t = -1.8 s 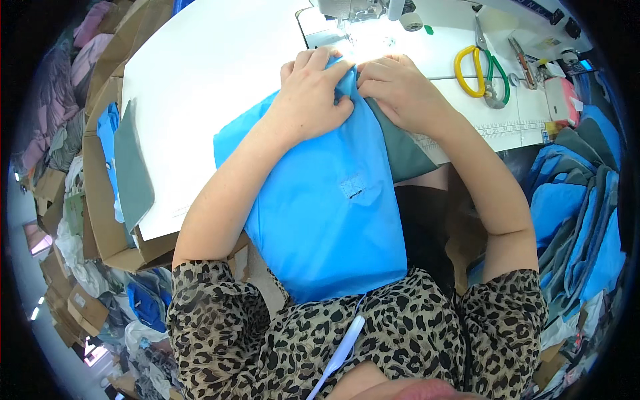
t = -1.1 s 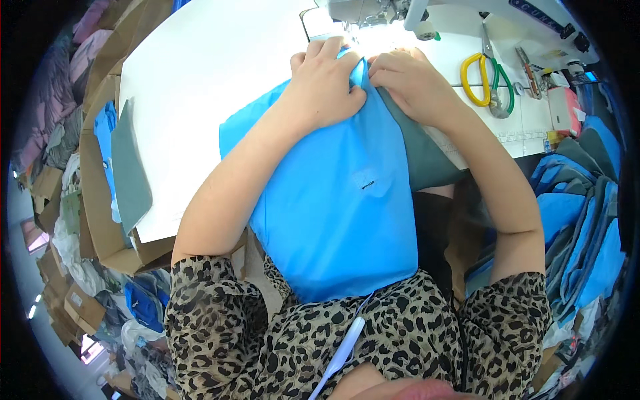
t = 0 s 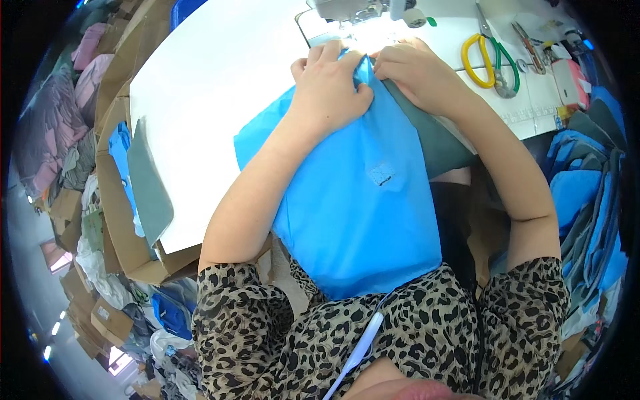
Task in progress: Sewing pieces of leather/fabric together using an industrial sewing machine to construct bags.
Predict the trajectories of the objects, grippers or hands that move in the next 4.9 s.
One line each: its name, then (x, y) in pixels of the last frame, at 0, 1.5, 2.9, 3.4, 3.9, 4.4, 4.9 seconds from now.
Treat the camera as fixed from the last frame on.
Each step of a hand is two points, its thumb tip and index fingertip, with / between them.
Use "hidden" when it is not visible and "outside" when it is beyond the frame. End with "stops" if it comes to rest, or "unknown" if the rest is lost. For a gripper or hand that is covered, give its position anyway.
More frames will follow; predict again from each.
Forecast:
blue and gray-green fabric bag panel: (352, 180) (354, 176) (349, 164) (349, 165) (346, 162) (345, 158) (341, 157)
left hand: (357, 86)/(357, 53) (353, 96)/(360, 68) (349, 89)/(354, 66) (351, 90)/(357, 67) (351, 81)/(360, 61) (348, 90)/(356, 67) (351, 89)/(360, 67)
right hand: (386, 75)/(379, 76) (393, 90)/(382, 87) (389, 89)/(379, 86) (386, 89)/(379, 89) (386, 82)/(380, 80) (386, 88)/(379, 88) (392, 81)/(390, 78)

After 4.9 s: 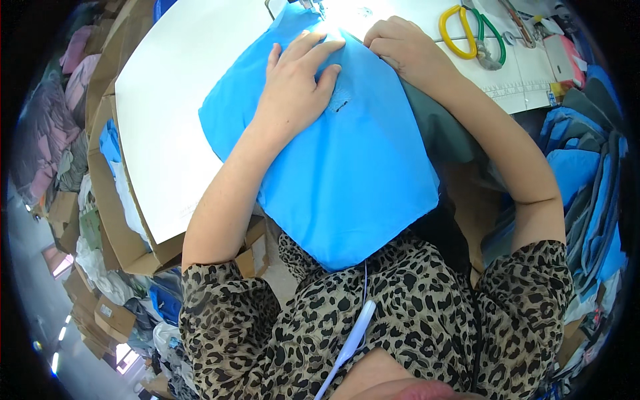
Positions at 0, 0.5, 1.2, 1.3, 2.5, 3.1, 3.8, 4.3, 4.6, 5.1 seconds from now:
blue and gray-green fabric bag panel: (325, 135) (326, 133) (313, 128) (313, 127) (311, 125) (311, 126) (310, 126) (300, 115) (296, 107) (289, 107)
left hand: (332, 65)/(341, 42) (340, 67)/(344, 44) (324, 58)/(332, 37) (323, 54)/(331, 34) (327, 65)/(339, 48) (341, 68)/(348, 48) (345, 62)/(349, 43) (319, 50)/(330, 31) (325, 62)/(337, 42) (329, 74)/(342, 53)
right hand: (376, 55)/(374, 52) (378, 56)/(374, 53) (363, 56)/(356, 52) (361, 51)/(355, 47) (376, 59)/(370, 55) (379, 60)/(372, 56) (376, 59)/(371, 53) (360, 51)/(355, 46) (365, 58)/(358, 52) (369, 68)/(360, 61)

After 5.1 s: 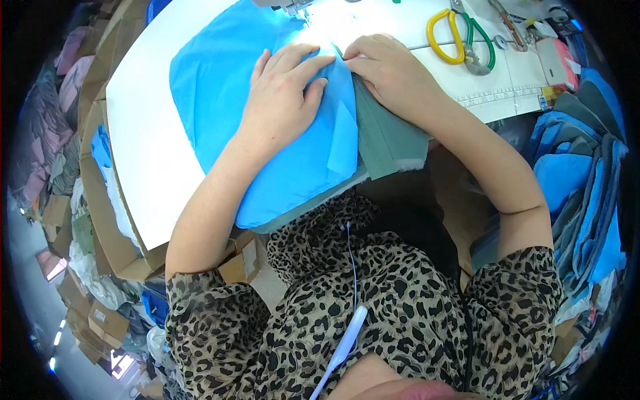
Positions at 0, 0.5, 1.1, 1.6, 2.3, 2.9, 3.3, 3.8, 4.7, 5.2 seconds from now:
blue and gray-green fabric bag panel: (278, 114) (278, 116) (277, 113) (277, 114) (272, 112) (247, 88) (246, 84) (246, 82) stops
left hand: (318, 80)/(331, 59) (325, 79)/(336, 59) (323, 81)/(328, 52) (323, 82)/(327, 52) (317, 73)/(329, 51) (312, 80)/(312, 50) (312, 82)/(311, 50) (309, 84)/(309, 50) (314, 91)/(330, 63) (316, 89)/(334, 71)

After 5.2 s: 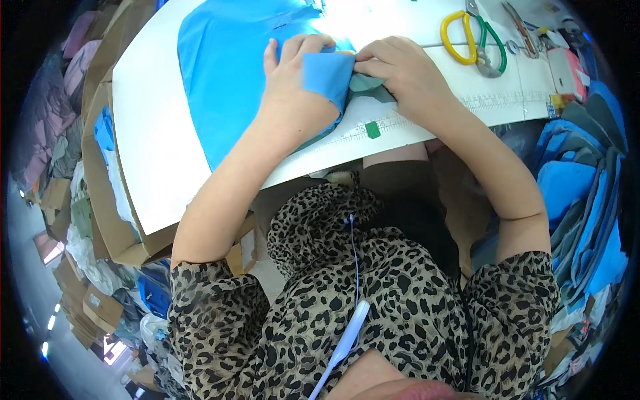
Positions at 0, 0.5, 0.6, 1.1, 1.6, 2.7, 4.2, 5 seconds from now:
blue and gray-green fabric bag panel: (255, 66) (244, 52) (242, 48) (244, 50) (243, 52) (235, 38) (233, 37) (233, 21)
left hand: (327, 81)/(347, 64) (315, 53)/(326, 36) (319, 53)/(328, 35) (325, 64)/(320, 43) (301, 58)/(307, 42) (306, 45)/(328, 27) (319, 50)/(336, 39) (304, 41)/(323, 25)
right hand: (377, 76)/(362, 70) (356, 45)/(341, 41) (358, 44)/(341, 37) (377, 64)/(355, 53) (373, 67)/(360, 52) (363, 44)/(352, 36) (360, 59)/(358, 47) (341, 54)/(346, 40)

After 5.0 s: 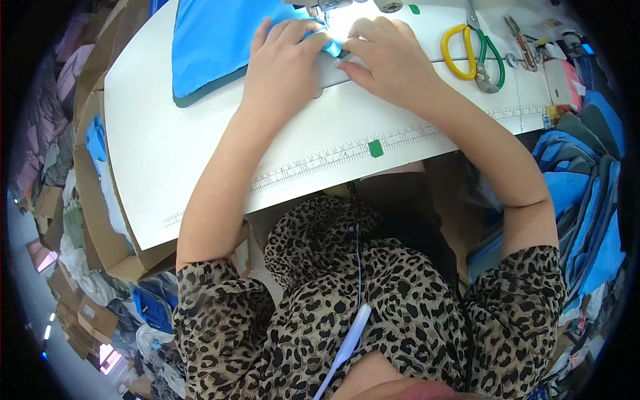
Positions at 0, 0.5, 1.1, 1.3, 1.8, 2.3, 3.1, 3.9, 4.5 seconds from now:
blue and gray-green fabric bag panel: (235, 30) (235, 31) (235, 33) (235, 33) (235, 35) (235, 35) (231, 38) (226, 37) (218, 33)
left hand: (306, 53)/(326, 37) (332, 57)/(323, 51) (331, 57)/(321, 49) (331, 61)/(319, 47) (330, 62)/(333, 46) (332, 62)/(337, 49) (331, 59)/(334, 50) (311, 54)/(327, 47) (299, 48)/(312, 34)
right hand: (343, 66)/(348, 52) (363, 58)/(351, 49) (371, 56)/(354, 49) (370, 56)/(359, 52) (373, 56)/(353, 48) (381, 42)/(360, 36) (374, 48)/(355, 50) (366, 36)/(343, 37) (367, 39)/(347, 31)

